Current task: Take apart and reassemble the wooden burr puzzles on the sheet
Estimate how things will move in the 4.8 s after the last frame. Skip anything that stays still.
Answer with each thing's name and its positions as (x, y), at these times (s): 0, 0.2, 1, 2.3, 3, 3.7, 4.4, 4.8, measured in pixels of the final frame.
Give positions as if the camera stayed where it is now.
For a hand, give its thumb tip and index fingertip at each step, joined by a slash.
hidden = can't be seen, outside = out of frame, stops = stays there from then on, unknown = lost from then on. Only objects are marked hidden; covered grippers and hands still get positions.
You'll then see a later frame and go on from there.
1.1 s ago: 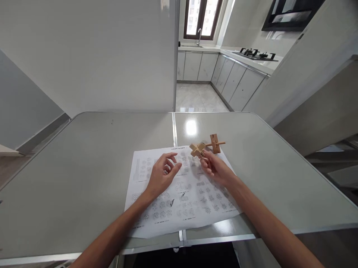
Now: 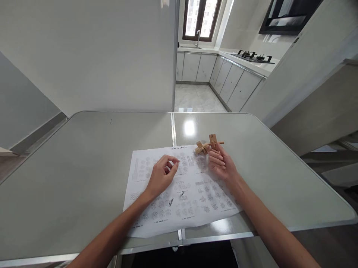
wooden cross puzzle of flat slats: (214, 142) (214, 142) (193, 163) (183, 169) (182, 171) (183, 173) (179, 163) (176, 161)
notched flat wooden slat: hidden hidden hidden (181, 169) (181, 168) (187, 165) stops
left hand: (178, 163)/(179, 166) (178, 163)/(178, 166) (188, 177)/(182, 156) (193, 185)/(184, 158) (193, 187)/(183, 160) (193, 188)/(183, 160) (185, 174)/(180, 155) (173, 162)/(179, 154)
right hand: (215, 143)/(212, 147) (215, 144)/(214, 146) (200, 169)/(213, 180) (189, 164)/(187, 168) (190, 164)/(187, 167) (197, 161)/(193, 163) (191, 161)/(190, 161) (192, 161)/(190, 157)

